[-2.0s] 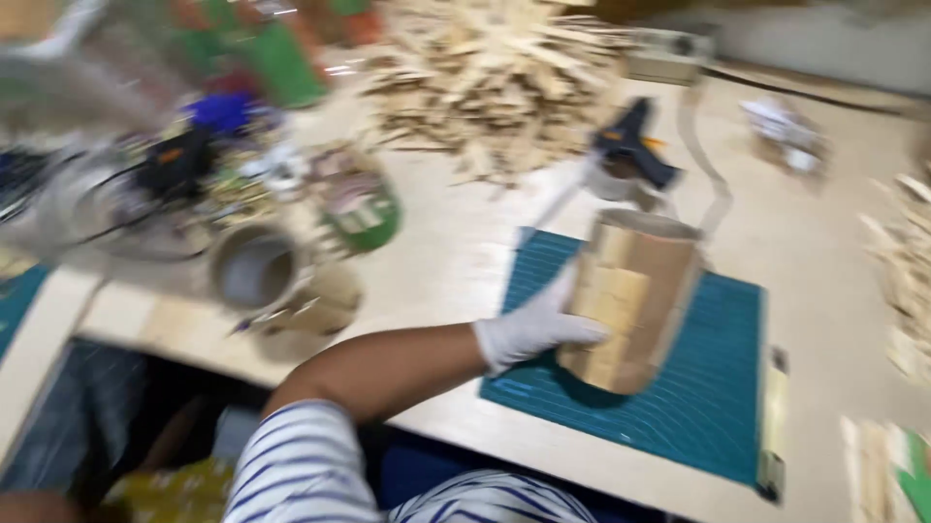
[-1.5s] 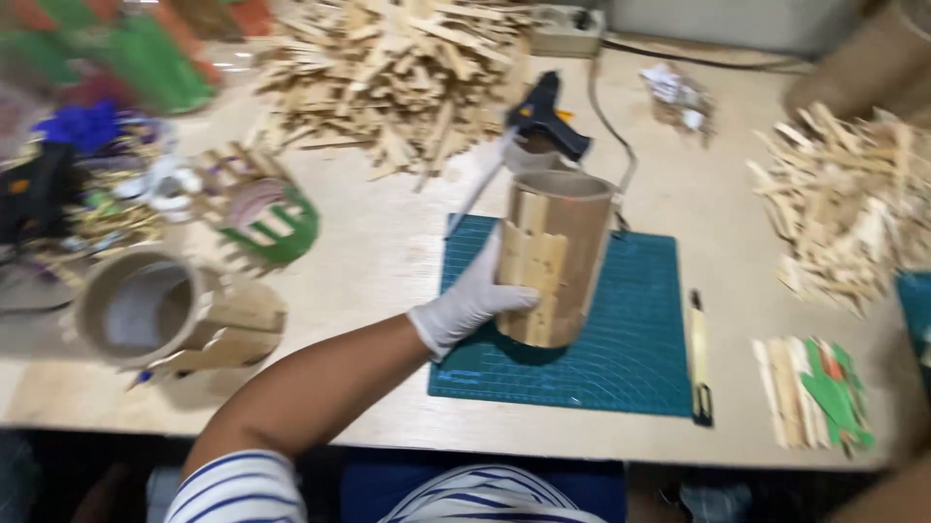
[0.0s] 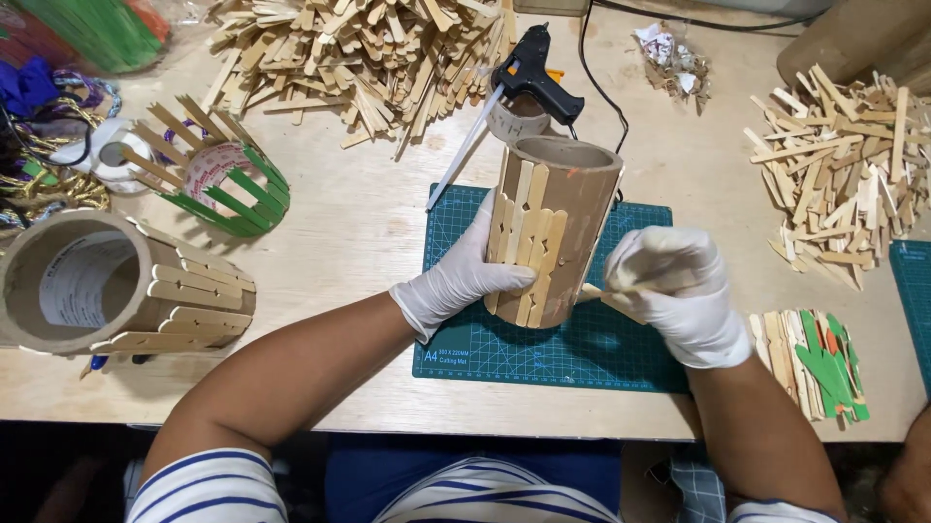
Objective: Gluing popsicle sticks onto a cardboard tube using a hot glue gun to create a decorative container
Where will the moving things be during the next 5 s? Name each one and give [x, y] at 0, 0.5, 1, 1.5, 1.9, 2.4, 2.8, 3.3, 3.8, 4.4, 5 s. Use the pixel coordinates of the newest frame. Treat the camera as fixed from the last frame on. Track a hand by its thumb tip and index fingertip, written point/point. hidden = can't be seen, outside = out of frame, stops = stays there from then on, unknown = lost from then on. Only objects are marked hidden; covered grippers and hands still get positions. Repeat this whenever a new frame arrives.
notched popsicle stick: hidden [611, 252] [589, 240] [591, 246] [587, 244] [582, 242] stops
left hand: [543, 282]/[514, 172] [544, 286]/[522, 176] [542, 285]/[522, 177] [545, 285]/[524, 177] [538, 279]/[525, 184] [540, 280]/[527, 186] [540, 282]/[527, 185] [542, 279]/[525, 184] [537, 278]/[525, 183] [541, 284]/[528, 176] [562, 292]/[509, 169]
right hand: [622, 300]/[643, 250] [604, 262]/[666, 185] [580, 246]/[615, 161] [585, 249]/[615, 170] [587, 252]/[616, 173] [582, 247]/[610, 166] [581, 248]/[607, 169] [581, 244]/[607, 168] [568, 298]/[612, 182] [578, 293]/[618, 190] [573, 256]/[606, 184]

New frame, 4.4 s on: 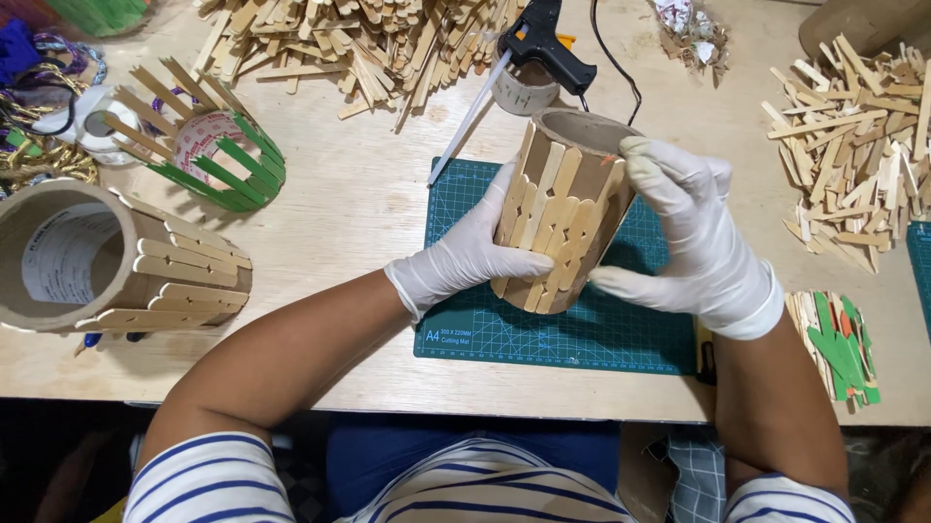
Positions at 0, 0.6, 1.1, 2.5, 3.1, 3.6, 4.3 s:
left hand: [547, 264]/[534, 150] [568, 273]/[515, 143] [571, 286]/[514, 144] [568, 293]/[520, 149] [566, 292]/[519, 146] [570, 290]/[513, 146] [570, 292]/[511, 149]
right hand: [584, 274]/[632, 164] [582, 235]/[619, 157] [643, 212]/[657, 154] [623, 213]/[619, 198] [587, 232]/[618, 194] [606, 234]/[615, 187] [597, 238]/[612, 186]

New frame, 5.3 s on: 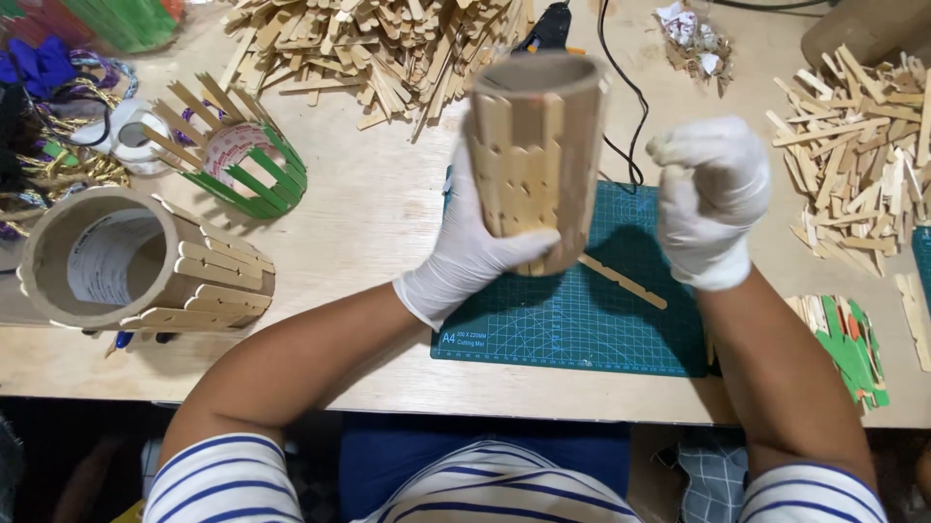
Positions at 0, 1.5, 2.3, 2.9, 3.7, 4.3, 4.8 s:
cardboard tube partly covered with sticks: [534, 166] [511, 136] [536, 162] stops
black hot glue gun: [550, 26] [696, 149] [646, 202] [660, 188] [645, 201] [645, 216] [638, 216]
notched popsicle stick: [551, 163] [522, 120] [543, 158] stops
left hand: [558, 236]/[482, 113] [534, 200]/[454, 85] [545, 233]/[497, 120] [548, 237]/[502, 120] [543, 236]/[499, 119] stops
right hand: [661, 150]/[649, 149] [685, 208]/[666, 174] [621, 254]/[612, 214] [629, 243]/[619, 203] [616, 244]/[610, 261] [616, 252]/[612, 265] [605, 260]/[603, 259]

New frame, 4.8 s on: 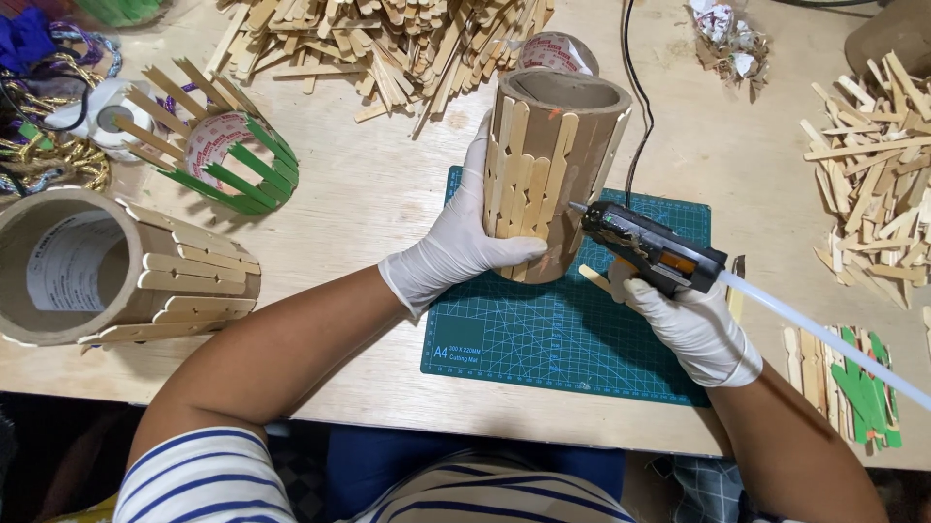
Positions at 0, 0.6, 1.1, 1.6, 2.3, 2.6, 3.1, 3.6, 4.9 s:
right hand: [614, 281]/[612, 279] [609, 278]/[615, 260] [617, 265]/[614, 273] [611, 269]/[607, 282] [619, 266]/[606, 270] [607, 273]/[612, 245] [610, 268]/[616, 239] stops

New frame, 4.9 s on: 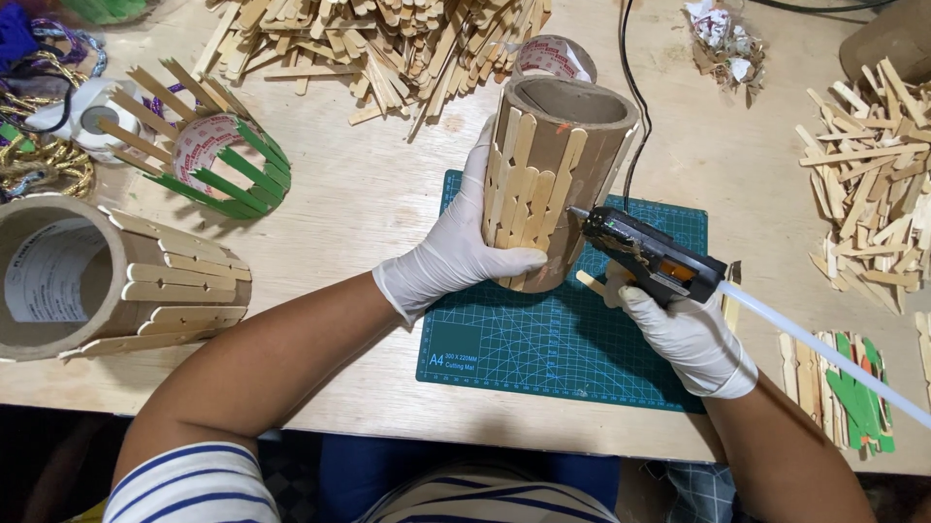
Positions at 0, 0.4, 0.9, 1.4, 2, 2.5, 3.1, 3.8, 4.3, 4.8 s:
cardboard tube partly covered with sticks: [554, 185] [556, 185] [553, 186] [501, 153] [467, 123] [491, 144] [519, 176] [535, 181] [542, 193] [540, 190]
black hot glue gun: [656, 254] [657, 256] [646, 263] [679, 158] [603, 40] [704, 71] [665, 57] [661, 75] stops
notched popsicle stick: [561, 189] [563, 188] [561, 187] [502, 131] [458, 101] [488, 127] [519, 159] [535, 166] [544, 182] [542, 178]
notched popsicle stick: [595, 286] [595, 286] [595, 286] [595, 286] [595, 286] [595, 286] [595, 286] [606, 344] [672, 295] [610, 257]
cardboard tape roll: [554, 61] [554, 61] [554, 61] [554, 61] [554, 61] [661, 111] [627, 117] stops
left hand: [549, 268]/[504, 122] [551, 269]/[509, 126] [553, 270]/[504, 128] [516, 210]/[465, 111] [481, 174]/[420, 103] [503, 201]/[448, 109] [519, 231]/[479, 121] [536, 253]/[485, 128] [534, 259]/[503, 138] [530, 254]/[493, 130]
right hand: [604, 286]/[619, 253] [599, 288]/[616, 251] [616, 280]/[622, 261] [664, 174]/[669, 154] [588, 85]/[595, 48] [688, 106]/[697, 70] [671, 93]/[682, 47] [592, 304]/[581, 280] [688, 212]/[742, 172] [653, 193]/[673, 140]

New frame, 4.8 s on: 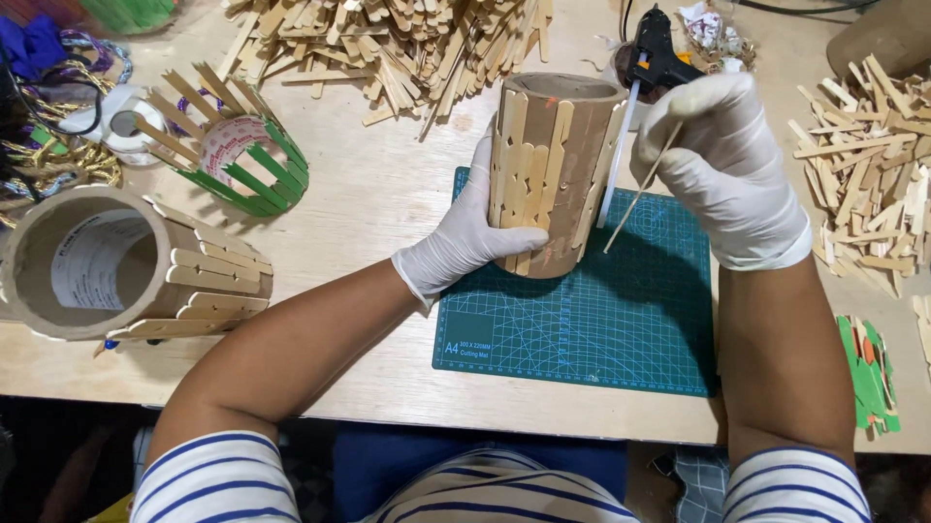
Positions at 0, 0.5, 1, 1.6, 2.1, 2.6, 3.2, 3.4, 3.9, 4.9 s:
notched popsicle stick: [554, 164] [554, 164] [554, 165] [553, 168] [572, 186] [574, 195] [570, 183] [571, 182] [569, 183] [564, 174]
notched popsicle stick: [643, 187] [624, 192] [627, 197] [601, 211] [615, 204] [630, 208] [622, 191] [619, 186] [612, 184] [611, 170]
left hand: [546, 236]/[506, 122] [545, 232]/[509, 121] [547, 233]/[511, 124] [545, 234]/[509, 120] [556, 249]/[517, 120] [558, 255]/[517, 121] [557, 247]/[518, 120] stops
right hand: [663, 169]/[680, 119] [641, 151]/[648, 121] [639, 171]/[645, 139] [631, 183]/[623, 162] [627, 171]/[625, 142] [630, 157]/[625, 177] [630, 152]/[620, 130] [618, 148]/[612, 123] [609, 154]/[607, 119] [579, 213]/[607, 99]

